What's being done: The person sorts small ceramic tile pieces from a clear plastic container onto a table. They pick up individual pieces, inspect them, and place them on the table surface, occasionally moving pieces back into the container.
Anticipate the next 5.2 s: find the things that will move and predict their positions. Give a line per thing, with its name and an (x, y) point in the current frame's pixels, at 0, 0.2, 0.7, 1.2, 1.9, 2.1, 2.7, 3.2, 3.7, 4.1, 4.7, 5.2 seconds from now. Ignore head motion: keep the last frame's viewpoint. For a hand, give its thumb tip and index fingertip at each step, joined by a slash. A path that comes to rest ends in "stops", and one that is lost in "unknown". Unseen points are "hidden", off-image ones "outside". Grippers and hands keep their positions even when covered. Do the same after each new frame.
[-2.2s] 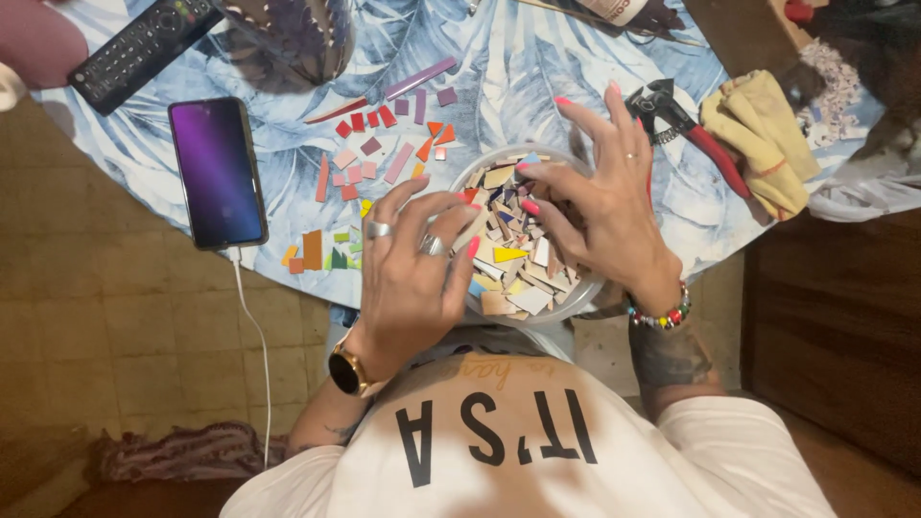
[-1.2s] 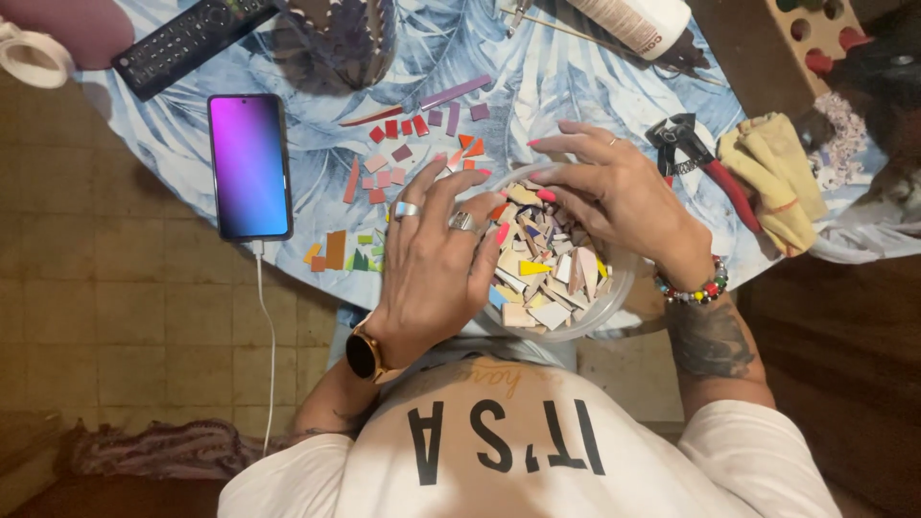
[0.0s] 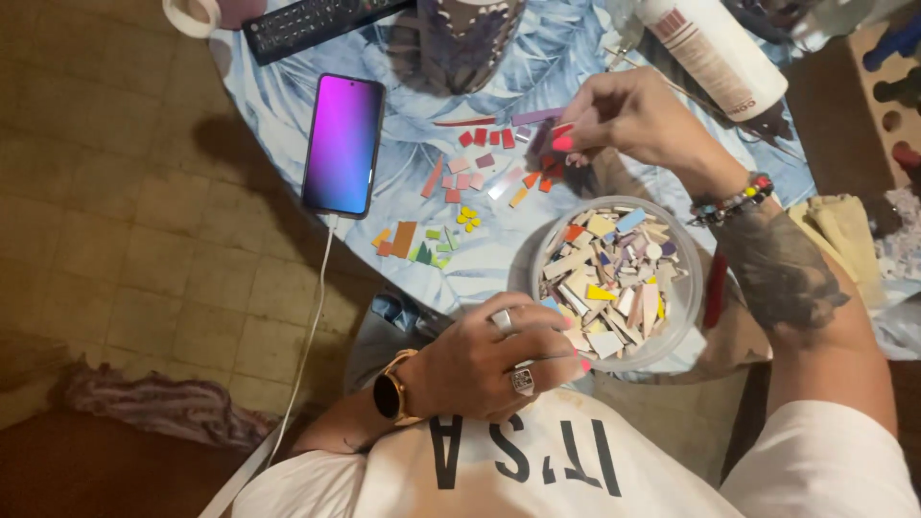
red square tile piece: (561, 132) (530, 124) (493, 112) (500, 118) stops
left hand: (553, 372)/(581, 362) (549, 360)/(567, 354) (468, 250)/(476, 234) (461, 249)/(473, 236) (603, 299)/(594, 239) (613, 287)/(597, 235) (587, 287)/(574, 251) (559, 283)/(556, 249) (559, 290)/(557, 256) (551, 286)/(550, 257) (546, 296)/(543, 271) (539, 303)/(541, 277)
right hand: (560, 142)/(562, 135) (525, 117)/(529, 118) (490, 96)/(491, 102) (498, 88)/(499, 96) (698, 235)/(690, 219) (658, 240)/(645, 208) (740, 260)/(726, 246) (607, 256)/(584, 229) (664, 281)/(631, 260) (672, 297)/(649, 271) (642, 245)/(651, 238) (604, 282)/(593, 266)

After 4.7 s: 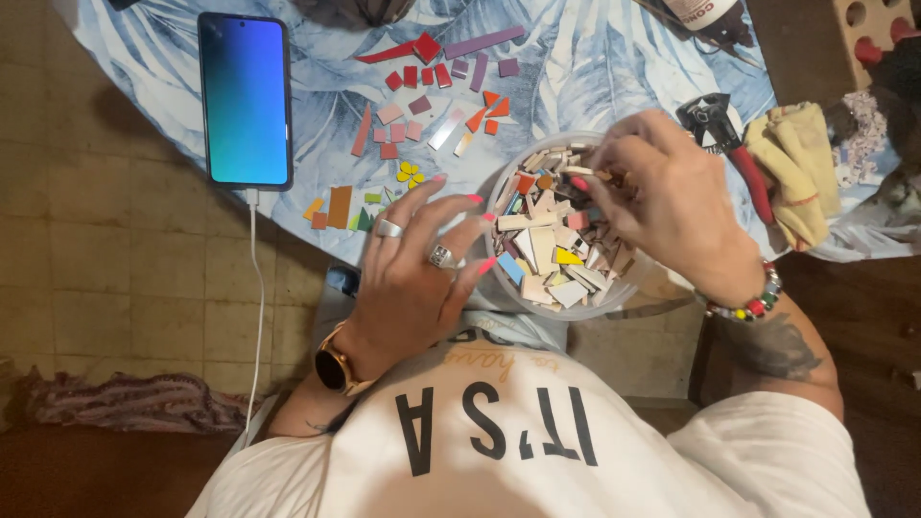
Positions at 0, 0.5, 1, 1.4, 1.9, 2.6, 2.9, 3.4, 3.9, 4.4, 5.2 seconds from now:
long cream tile strip: (527, 220) (520, 220) (543, 254) (554, 312) (548, 308) (583, 271) (535, 298) (572, 239) (575, 318) (560, 273) (587, 258)
left hand: (486, 256)/(482, 227) (481, 265)/(479, 235) (537, 285)/(521, 245) (551, 314)/(542, 301) (509, 262)/(486, 261) (504, 251)/(498, 287) (516, 253)/(502, 287) (515, 258)/(498, 290) (505, 247)/(484, 282) (525, 242)/(471, 263) (525, 265)/(521, 265)
right hand: (592, 181)/(600, 171) (553, 228)/(540, 213) (571, 249)/(555, 236) (561, 323)/(564, 314) (564, 323)/(568, 318) (602, 276)/(611, 277) (546, 307)/(557, 313) (591, 253)/(598, 261) (600, 325)/(619, 323) (585, 291)/(590, 284) (619, 270)/(615, 269)

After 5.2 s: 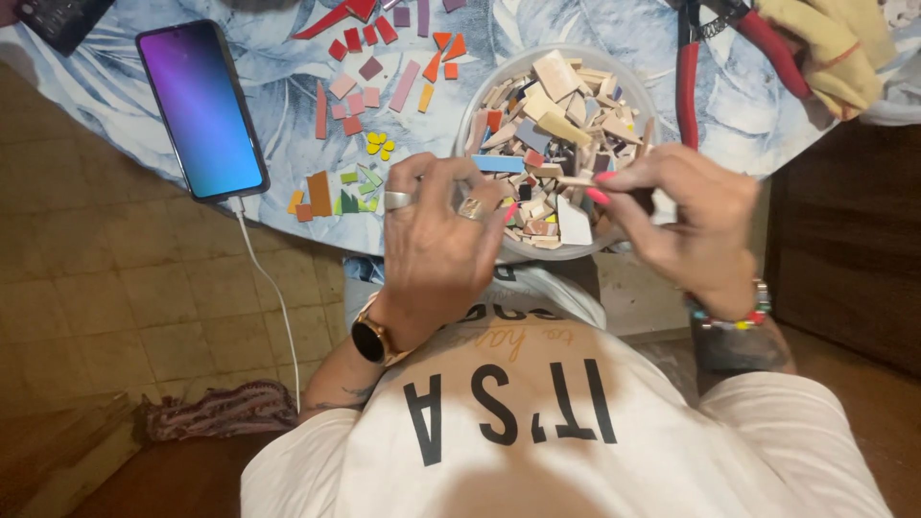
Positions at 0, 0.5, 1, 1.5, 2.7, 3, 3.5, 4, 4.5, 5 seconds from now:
long cream tile strip: (576, 181) (609, 204) (610, 200) (569, 249) (550, 244) (530, 223) (541, 182) (596, 244) (556, 215) (575, 189)
left hand: (496, 201)/(492, 202) (545, 212)/(513, 214) (524, 201)/(515, 197) (511, 176)/(505, 172) (496, 190)/(487, 183) (509, 204)/(504, 192) (494, 203)/(511, 203) (480, 211)/(524, 196) (496, 210)/(536, 210) (498, 216)/(536, 201)
right hand: (605, 184)/(602, 184) (628, 207)/(646, 201) (631, 200)/(647, 196) (598, 255)/(602, 247) (582, 252)/(574, 246) (548, 240)/(557, 233) (566, 184)/(572, 181) (626, 241)/(618, 226) (577, 224)/(588, 215) (604, 194)/(600, 181)

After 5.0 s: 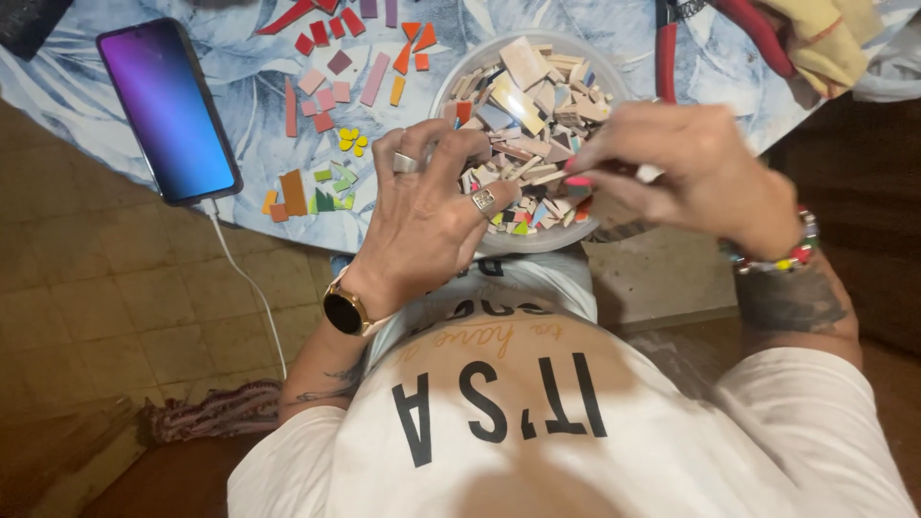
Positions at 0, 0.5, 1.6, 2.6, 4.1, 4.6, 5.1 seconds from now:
long cream tile strip: (548, 177) (570, 212) (590, 174) (537, 141) (587, 202) (680, 153) (557, 163)
turquoise rectangular tile piece: (583, 164) (583, 164) (583, 164) (551, 85) (554, 96) stops
left hand: (473, 207)/(510, 192) (479, 204)/(512, 190) (475, 196)/(521, 199) (486, 205)/(505, 182) (470, 195)/(495, 182) (480, 194)/(502, 196) (466, 210)/(483, 198)
right hand: (578, 182)/(574, 168) (601, 214)/(588, 189) (621, 177)/(620, 156) (561, 135)/(544, 127) (615, 202)/(598, 191) (691, 128)/(687, 105) (562, 168)/(577, 156)

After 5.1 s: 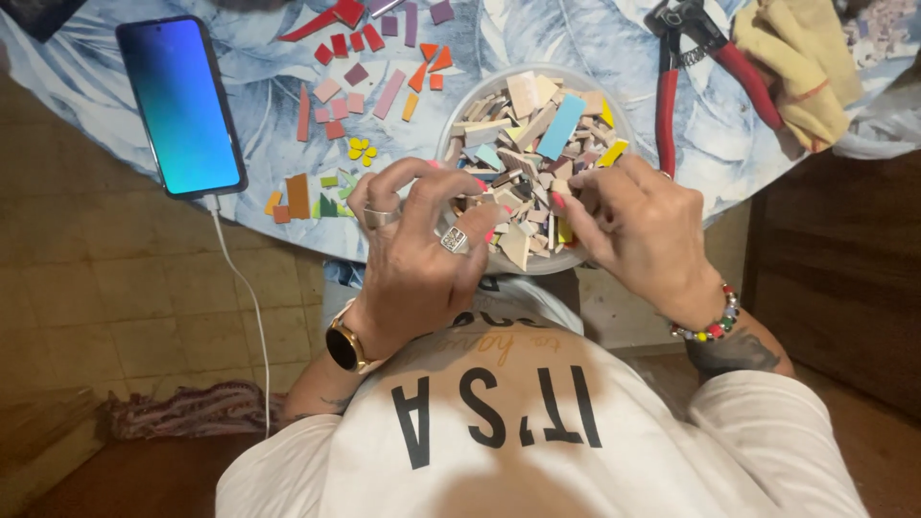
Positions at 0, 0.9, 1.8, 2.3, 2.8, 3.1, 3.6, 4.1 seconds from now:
small pink tile piece: hidden hidden (499, 145) (365, 120) stops
left hand: (475, 230)/(492, 220) (478, 221)/(491, 222) (335, 285)/(364, 274) (269, 284)/(286, 268) (270, 294)/(289, 277) (406, 294)/(408, 276) (479, 318)/(469, 268) (476, 344)/(473, 287)
right hand: (565, 197)/(580, 187) (611, 210)/(608, 200) (509, 159)/(483, 140) (370, 90)/(344, 116) (296, 53)/(278, 50) (588, 69)/(603, 95) (663, 139)/(643, 160) (696, 154)/(672, 145)

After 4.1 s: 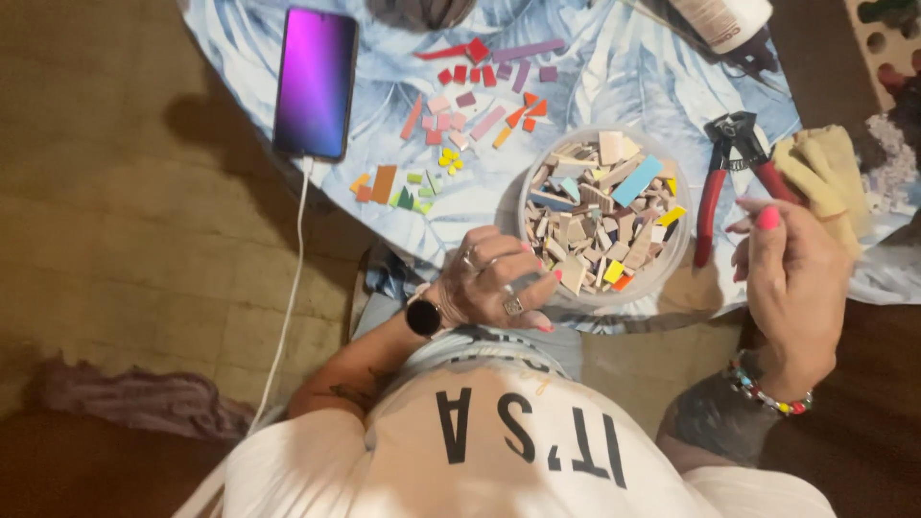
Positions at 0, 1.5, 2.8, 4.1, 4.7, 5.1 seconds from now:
left hand: (548, 326)/(552, 277) (562, 312)/(568, 256) (554, 305)/(568, 248) (556, 299)/(562, 248) (592, 291)/(584, 215) (598, 280)/(584, 218)
right hand: (768, 208)/(739, 205) (652, 239)/(652, 190) (567, 216)/(569, 173) (648, 236)/(642, 187) (646, 216)/(644, 200) (611, 234)/(615, 192)

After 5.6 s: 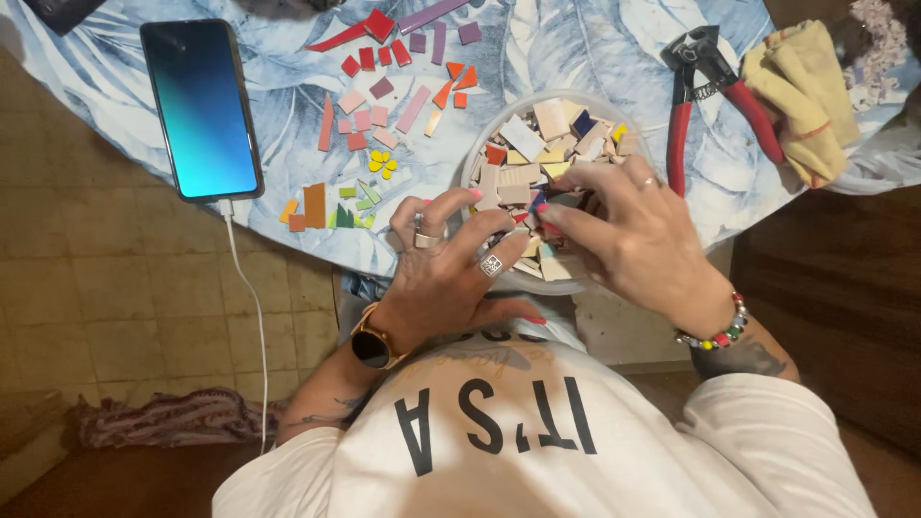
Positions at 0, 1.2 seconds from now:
left hand: (542, 321)/(523, 238) (524, 248)/(512, 229)
right hand: (547, 230)/(547, 208) (560, 229)/(567, 197)

